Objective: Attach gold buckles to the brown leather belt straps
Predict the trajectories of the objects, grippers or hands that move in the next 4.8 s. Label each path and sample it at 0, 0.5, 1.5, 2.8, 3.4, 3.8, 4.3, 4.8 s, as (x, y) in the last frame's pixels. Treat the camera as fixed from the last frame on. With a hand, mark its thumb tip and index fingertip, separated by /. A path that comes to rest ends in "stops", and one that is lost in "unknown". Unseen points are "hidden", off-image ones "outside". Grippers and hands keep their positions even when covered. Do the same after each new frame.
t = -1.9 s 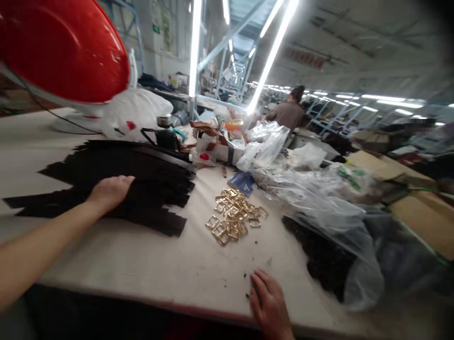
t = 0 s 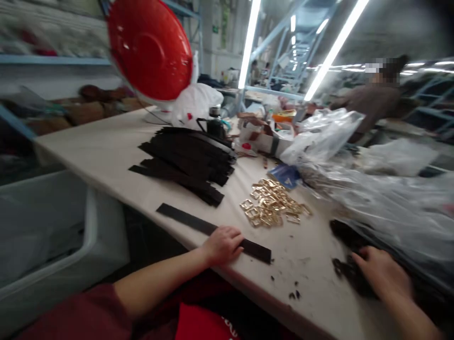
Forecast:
dark brown leather strap: (208, 229) (207, 231) (255, 249) (257, 247) (246, 238) (244, 234) (244, 239) (249, 251)
gold buckle: hidden hidden hidden hidden (303, 204) (264, 246) (263, 253) (285, 259)
dark leather keeper loop: hidden (347, 242) (278, 245) (267, 250) hidden hidden hidden hidden
left hand: (241, 248)/(243, 239) (236, 249)/(243, 245) (261, 249)/(256, 253) (269, 253)/(267, 245) (257, 232)/(252, 239) (264, 238)/(255, 247) (265, 253)/(254, 255) (264, 258)/(258, 260)

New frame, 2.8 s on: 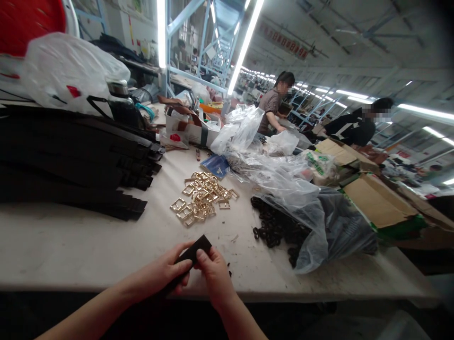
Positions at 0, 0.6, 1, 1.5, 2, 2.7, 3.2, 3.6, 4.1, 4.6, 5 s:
dark brown leather strap: (186, 258) (174, 253) (165, 252) (161, 261) (173, 269) (182, 286) (177, 298) (183, 300) (194, 274) (186, 258) (180, 285)
gold buckle: hidden (230, 195) (188, 259) (186, 272) (213, 261) (191, 282) (185, 295) (185, 307) (201, 278) (189, 261) (183, 289)
dark leather keeper loop: hidden hidden hidden hidden hidden hidden hidden hidden hidden (217, 255) (206, 275)
left hand: (196, 262)/(198, 250) (182, 243)/(183, 249) (187, 249)/(183, 260) (186, 270)/(177, 274) (188, 273)/(187, 275) (196, 294)/(192, 302) (193, 297)/(189, 305) (194, 309)/(187, 317) (208, 276)/(207, 271) (197, 260)/(193, 260) (193, 283)/(189, 289)
right hand: (201, 249)/(197, 248) (221, 208)/(219, 210) (195, 250)/(192, 256) (195, 283)/(188, 279) (213, 263)/(216, 252) (199, 280)/(199, 271) (196, 292)/(194, 280) (198, 297)/(197, 290) (244, 247)/(239, 247) (223, 250)/(222, 256) (210, 269)/(210, 270)

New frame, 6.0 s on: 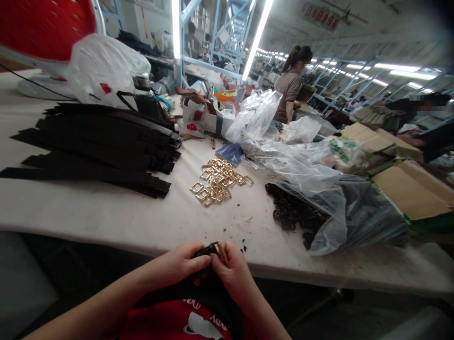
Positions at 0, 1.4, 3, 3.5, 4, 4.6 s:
dark brown leather strap: (199, 257) (182, 286) (202, 233) (192, 231) (178, 226) (178, 226)
dark brown leather strap: hidden hidden (86, 176) (75, 185) (129, 207) (204, 237)
gold buckle: (221, 250) (235, 252) (243, 231) (247, 236) stops
dark leather keeper loop: hidden (215, 258) (231, 234) (236, 235) stops
dark leather keeper loop: hidden hidden hidden hidden (278, 221) (251, 219)
left hand: (213, 262)/(210, 266) (215, 266)/(222, 264) (164, 203)/(167, 200) (116, 184)/(123, 187) unknown
right hand: (213, 254)/(220, 258) (224, 246)/(214, 248) unknown

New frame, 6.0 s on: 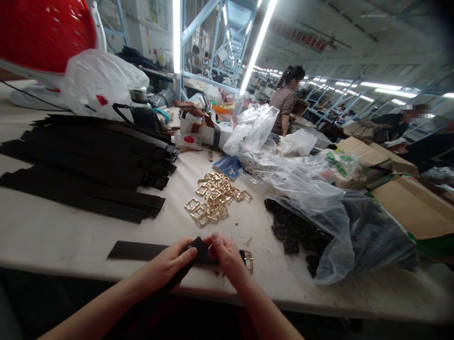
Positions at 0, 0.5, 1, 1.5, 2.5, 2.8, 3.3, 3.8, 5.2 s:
dark brown leather strap: (177, 269) (173, 270) (162, 295) (180, 308) (192, 307) (191, 314) (189, 313) (193, 316) (195, 292)
gold buckle: hidden (225, 206) (201, 252) (208, 299) (211, 284) (203, 292) (204, 298) (202, 304) (202, 291)
left hand: (200, 251)/(201, 248) (198, 243)/(196, 250) (199, 258)/(195, 263) (209, 296)/(202, 302) (203, 300)/(202, 310) (210, 312)/(208, 315) (208, 303)/(203, 313) (209, 307)/(202, 318) (213, 284)/(205, 288)
right hand: (216, 231)/(209, 240) (225, 210)/(224, 211) (201, 262)/(197, 268) (206, 293)/(206, 281) (216, 283)/(214, 271) (212, 291)/(210, 283) (221, 287)/(215, 289) (212, 297)/(214, 294) (271, 255)/(263, 251)

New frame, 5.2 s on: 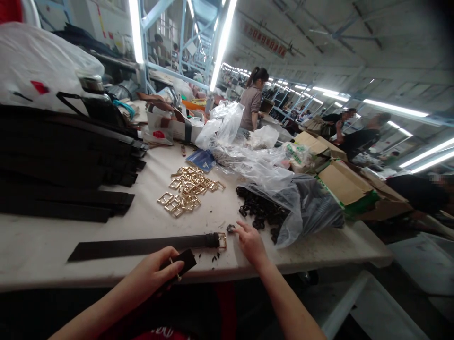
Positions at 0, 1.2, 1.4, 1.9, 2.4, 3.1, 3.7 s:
dark brown leather strap: (167, 269) (169, 272) (164, 281) (161, 270) (164, 277) (137, 329) (144, 325)
gold buckle: (175, 270) (180, 269) (176, 276) (178, 260) (193, 251) (195, 278) (192, 281)
dark leather keeper loop: (231, 230) (190, 259) (184, 266) (184, 253) (187, 264) hidden hidden
left hand: (185, 262)/(179, 269) (188, 260)/(182, 272) (187, 268)/(186, 279) (177, 268)/(184, 248) (178, 283)/(182, 276) (172, 297)/(176, 294) (173, 300)/(187, 280)
right hand: (241, 234)/(235, 232) (197, 252)/(196, 255) (190, 256)/(190, 259) (201, 247)/(191, 256) (189, 257)/(191, 264) (184, 276)/(181, 272) (181, 287)/(177, 289)

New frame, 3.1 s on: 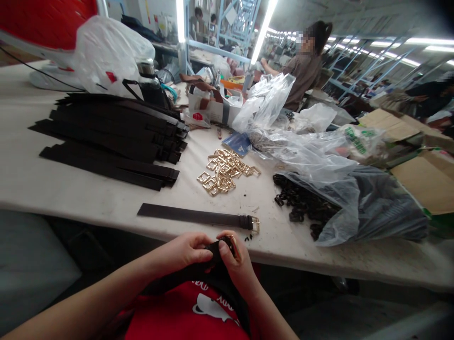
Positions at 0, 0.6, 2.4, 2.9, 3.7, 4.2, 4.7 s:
dark brown leather strap: (188, 273) (191, 273) (201, 212) (197, 213) (189, 202) stops
dark brown leather strap: hidden hidden (96, 178) (79, 207) (201, 224) (211, 228) (212, 237)
gold buckle: (233, 248) (229, 250) (249, 214) (247, 218) (251, 213) stops
dark leather keeper loop: hidden hidden hidden hidden (272, 198) (234, 213) (226, 222)
left hand: (214, 258)/(216, 257) (214, 260)/(224, 248) (141, 187)/(138, 181) (132, 195)/(131, 192) (222, 219)/(219, 223) (225, 225)/(222, 231) (226, 226)/(220, 239)
right hand: (222, 244)/(218, 240) (219, 252)/(216, 253) (249, 213)/(251, 210) (249, 213)/(251, 210) (269, 198)/(271, 202) (239, 213)/(235, 209) (230, 217)/(225, 217)

